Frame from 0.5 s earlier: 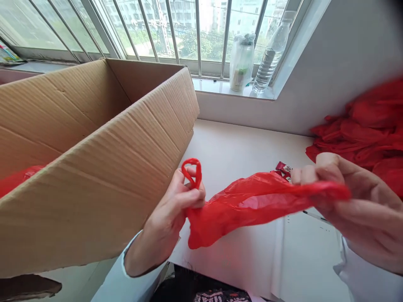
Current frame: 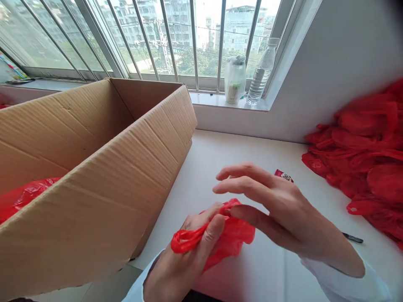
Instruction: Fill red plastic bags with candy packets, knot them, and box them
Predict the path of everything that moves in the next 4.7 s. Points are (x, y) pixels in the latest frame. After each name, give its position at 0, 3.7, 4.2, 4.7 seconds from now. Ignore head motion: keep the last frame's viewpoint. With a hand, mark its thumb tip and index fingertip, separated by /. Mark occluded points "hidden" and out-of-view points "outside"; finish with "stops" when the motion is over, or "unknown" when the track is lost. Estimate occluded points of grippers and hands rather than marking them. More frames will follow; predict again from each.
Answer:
right hand: (230, 222)/(215, 211) (321, 142)/(327, 137) unknown

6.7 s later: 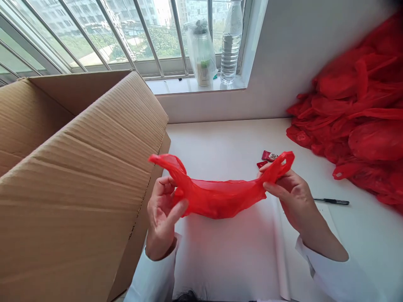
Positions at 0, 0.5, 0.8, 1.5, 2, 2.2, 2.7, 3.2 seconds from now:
red plastic bag: (220, 198) (211, 203) (209, 218) (224, 213) (223, 212) (225, 212) (222, 207) (221, 209)
dark red snack packet with yellow lettering: hidden hidden hidden hidden (227, 196) (230, 199) (222, 239) (242, 238)
left hand: (184, 196)/(178, 179) (189, 204)/(180, 184) (162, 244)/(158, 220) (183, 224)/(199, 211) (193, 225)/(199, 210) (212, 220)/(209, 199) (222, 248)/(220, 231) (206, 226)/(208, 220)
right hand: (264, 182)/(262, 175) (234, 214)/(226, 224) (242, 214)/(237, 202) (250, 204)/(236, 200) (239, 194)/(230, 192) (241, 193)/(236, 191) (236, 240)/(221, 226) (254, 224)/(252, 231)

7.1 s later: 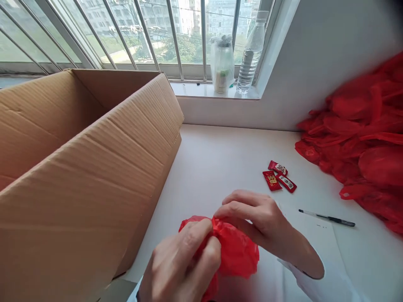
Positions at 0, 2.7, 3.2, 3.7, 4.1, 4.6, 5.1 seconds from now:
red plastic bag: hidden hidden outside (275, 136) (221, 190) (223, 185) (218, 186)
red plastic bag: hidden hidden hidden (273, 180) (273, 180) (278, 177) (285, 146)
right hand: (228, 219)/(214, 222) (387, 149)/outside outside (305, 122)/(301, 119) (254, 201)/(240, 203) (299, 180)/(288, 175) (291, 147)/(294, 134)

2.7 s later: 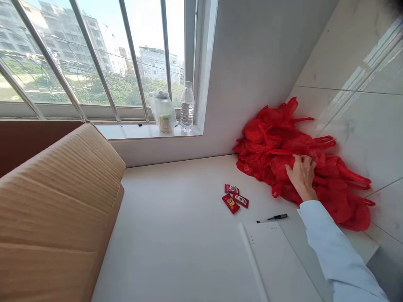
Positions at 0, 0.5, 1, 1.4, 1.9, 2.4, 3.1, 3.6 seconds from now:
red plastic bag: hidden (304, 149) (228, 171) (196, 248) (197, 238) (191, 244) (193, 254) (196, 268)
red plastic bag: hidden hidden (240, 217) (240, 217) (242, 206) (236, 173) (236, 180) (236, 180)
right hand: (286, 163)/(292, 155) (297, 144)/(302, 142) (243, 158)/(240, 156) (231, 244)/(219, 254) (256, 201)/(247, 199) (240, 173)/(239, 162) (223, 223)/(224, 227) (214, 250)/(212, 255)

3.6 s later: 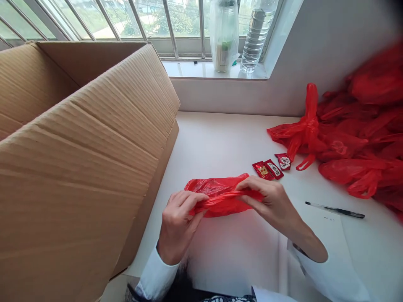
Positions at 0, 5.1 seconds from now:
red plastic bag: (220, 196) (226, 213)
right hand: (240, 193)/(238, 195) (296, 176)/(283, 163)

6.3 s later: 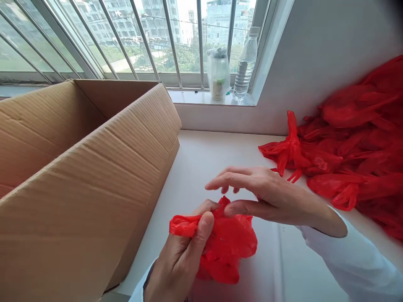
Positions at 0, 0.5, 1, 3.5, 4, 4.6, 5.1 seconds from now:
red plastic bag: (224, 242) (219, 227) (222, 255) hidden hidden hidden hidden
red plastic bag: (286, 153) (286, 153) (286, 153) (286, 153) (277, 142) (217, 206) (210, 220)
left hand: (213, 218)/(227, 212) (216, 242)/(215, 242) (193, 234)/(207, 237) unknown
right hand: (224, 207)/(210, 197) (237, 291)/(237, 292) (205, 229)/(184, 219) (253, 150)/(249, 149) (285, 137)/(289, 133) (224, 195)/(232, 199) (234, 203)/(244, 212)

